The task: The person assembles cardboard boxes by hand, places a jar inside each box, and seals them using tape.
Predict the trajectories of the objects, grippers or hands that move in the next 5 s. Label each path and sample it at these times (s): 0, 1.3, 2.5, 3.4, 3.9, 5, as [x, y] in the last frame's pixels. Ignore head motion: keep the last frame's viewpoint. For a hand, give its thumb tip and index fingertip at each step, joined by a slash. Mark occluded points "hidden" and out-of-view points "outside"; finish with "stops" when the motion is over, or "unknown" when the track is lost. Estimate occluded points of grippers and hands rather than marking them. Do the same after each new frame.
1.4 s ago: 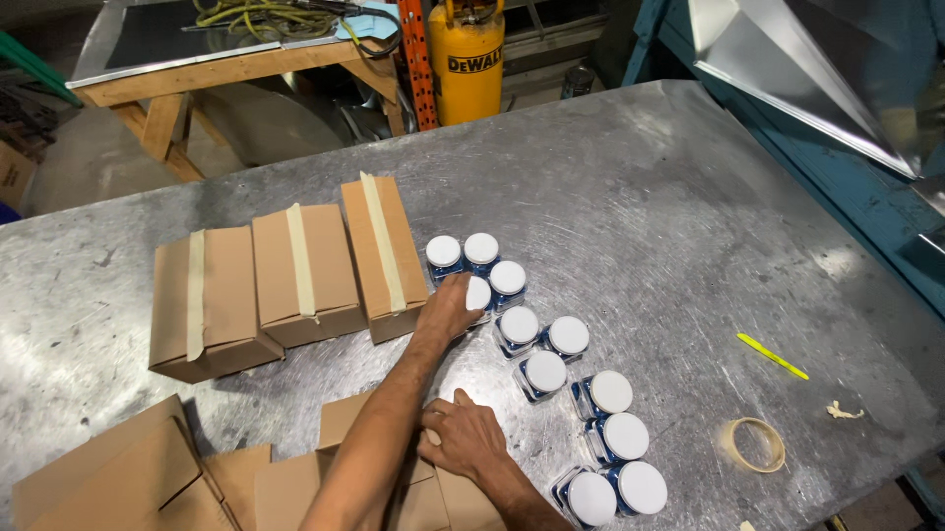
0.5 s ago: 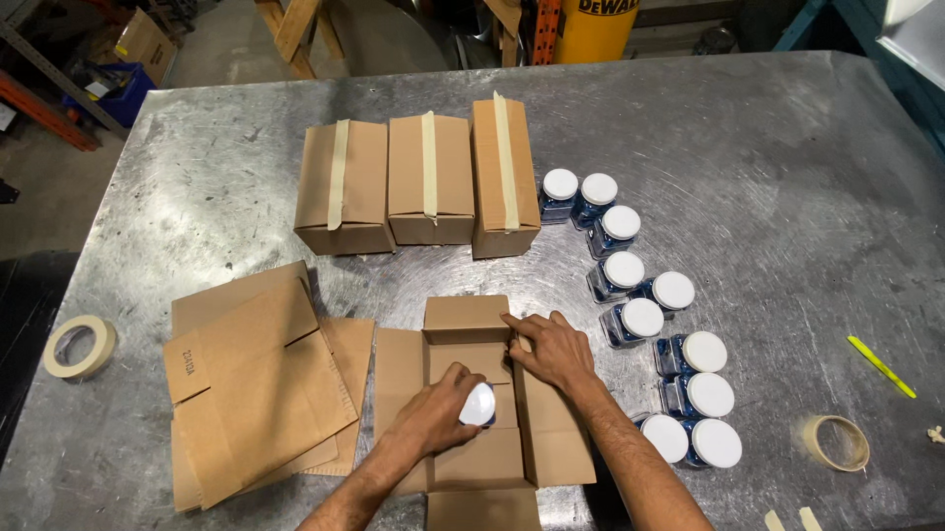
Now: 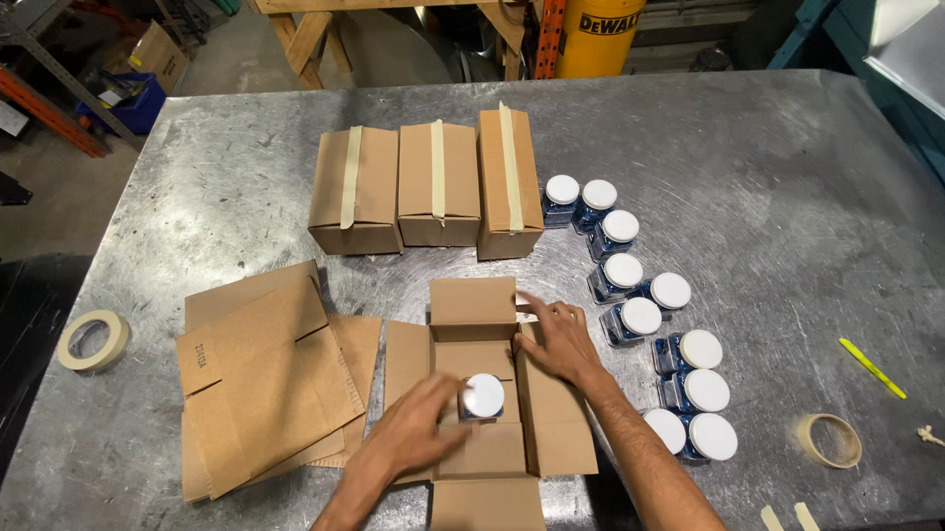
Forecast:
brown cardboard box: [484, 406] [477, 399] [459, 404] [479, 392] stops
left hand: [477, 428]/[470, 393] [439, 441]/[414, 351] [365, 382]/[366, 350] [465, 413]/[427, 384] [481, 439]/[429, 395] [489, 460]/[475, 427]
right hand: [518, 336]/[519, 294] [550, 397]/[554, 371] [507, 416]/[503, 386] [504, 413]/[519, 387] [509, 429]/[514, 407] [508, 442]/[513, 428]

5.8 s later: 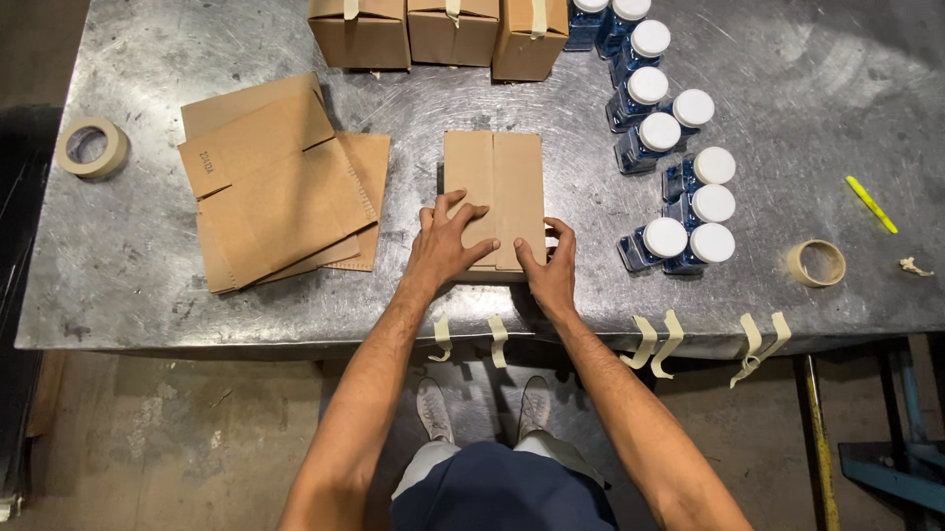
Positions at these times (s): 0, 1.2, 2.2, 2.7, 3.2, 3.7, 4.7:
strip of masking tape: [644, 341] [644, 341] [644, 341] [639, 364] [688, 355] [695, 309] [533, 195]
left hand: [497, 248]/[486, 214] [502, 242]/[496, 197] [500, 242]/[499, 201] [501, 242]/[499, 201] [503, 242]/[501, 201] [500, 242]/[498, 200] [498, 237]/[483, 198]
right hand: [518, 240]/[547, 217] [517, 264]/[527, 230] [626, 360]/[637, 377] [614, 383]/[615, 381] [730, 372]/[742, 357] [696, 322]/[703, 314] [523, 174]/[520, 164]

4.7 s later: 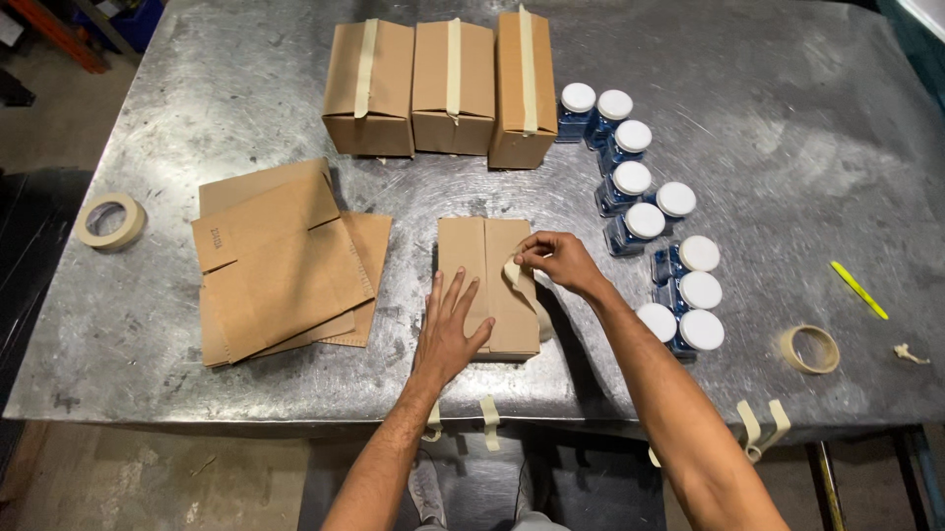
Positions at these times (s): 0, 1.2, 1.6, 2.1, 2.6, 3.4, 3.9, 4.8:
strip of masking tape: [524, 288] [517, 258] [514, 257] [510, 260] [511, 263] [499, 297] [495, 304] [493, 287]
left hand: [493, 321]/[478, 282] [491, 320]/[483, 291] [490, 323]/[485, 298] [489, 323]/[486, 298] [487, 319]/[487, 298] [480, 312]/[484, 294] [484, 304]/[490, 292] [488, 242]/[487, 242]
right hand: [517, 260]/[515, 250] [485, 224]/[477, 217] [504, 227]/[481, 217] [540, 323]/[547, 289] [541, 332]/[546, 316] [521, 362]/[521, 354] [499, 355]/[503, 353] [492, 361]/[495, 358]

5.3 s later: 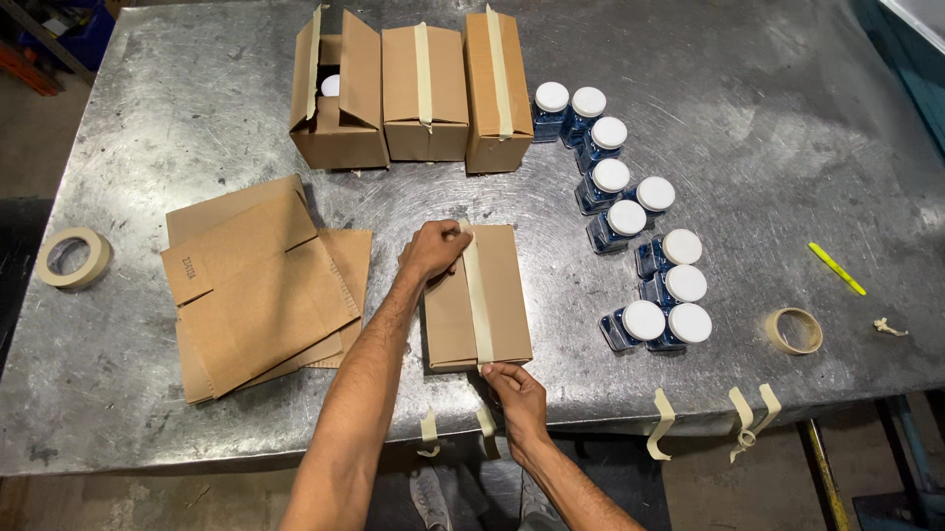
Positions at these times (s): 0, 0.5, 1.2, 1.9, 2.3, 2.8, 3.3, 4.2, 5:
left hand: [467, 232]/[460, 249] [469, 229]/[463, 230] [470, 230]/[465, 231] [472, 232]/[465, 225] [473, 229]/[469, 231] stops
right hand: [484, 373]/[488, 367] [479, 375]/[483, 373] [476, 374]/[481, 373] [476, 376]/[480, 376] [480, 371]/[492, 389] [471, 369]/[460, 346] [464, 366]/[467, 320] [471, 379]/[470, 340] [474, 370]/[468, 340]

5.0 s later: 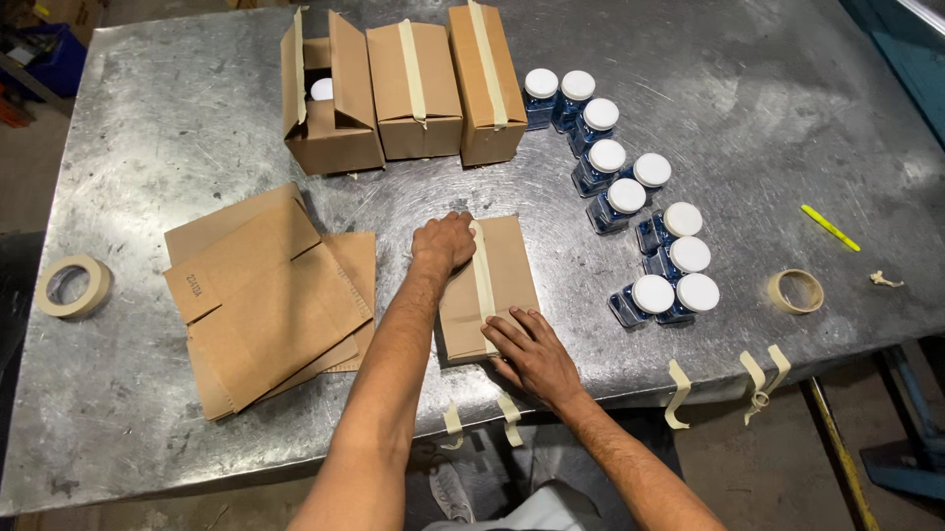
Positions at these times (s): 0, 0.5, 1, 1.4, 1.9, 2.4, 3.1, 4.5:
brown cardboard box: [487, 289] [487, 289] [487, 289] [481, 286] [481, 288] [471, 281] [450, 245] [406, 176]
strip of masking tape: [483, 283] [483, 283] [483, 283] [481, 286] [479, 288] [471, 281] [449, 238] [404, 167]
left hand: [472, 230]/[468, 222] [465, 216]/[462, 223] [477, 205]/[465, 221] [450, 256]/[413, 240] [462, 309]/[430, 299] [453, 303]/[422, 291] [386, 211]/[357, 203] [348, 177]/[342, 196]
right hand: [489, 355]/[480, 326] [490, 356]/[481, 332] [491, 351]/[484, 333] [508, 307]/[523, 271] [518, 296]/[529, 284] [507, 291]/[515, 273] [497, 268]/[513, 264] [457, 152]/[464, 154]

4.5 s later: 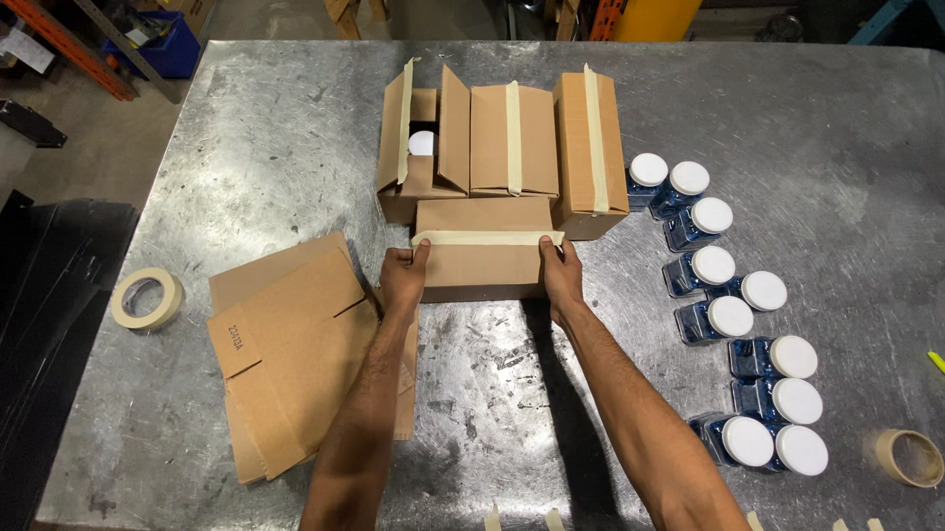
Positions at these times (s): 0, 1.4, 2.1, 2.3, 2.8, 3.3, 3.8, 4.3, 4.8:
left hand: [426, 240]/[414, 255] [423, 233]/[398, 232] [416, 235]/[413, 234] [418, 235]/[413, 235] [420, 237]/[415, 235] [411, 235]/[411, 239] [411, 234]/[411, 237] [415, 230]/[411, 231] [366, 193]/[361, 204]
right hand: [542, 232]/[548, 231] [546, 239]/[555, 234] [541, 242]/[561, 219] [541, 243]/[546, 224] [541, 243]/[564, 222] [539, 249]/[545, 233] [540, 241]/[548, 230] [540, 243]/[557, 225] [489, 212]/[494, 189]

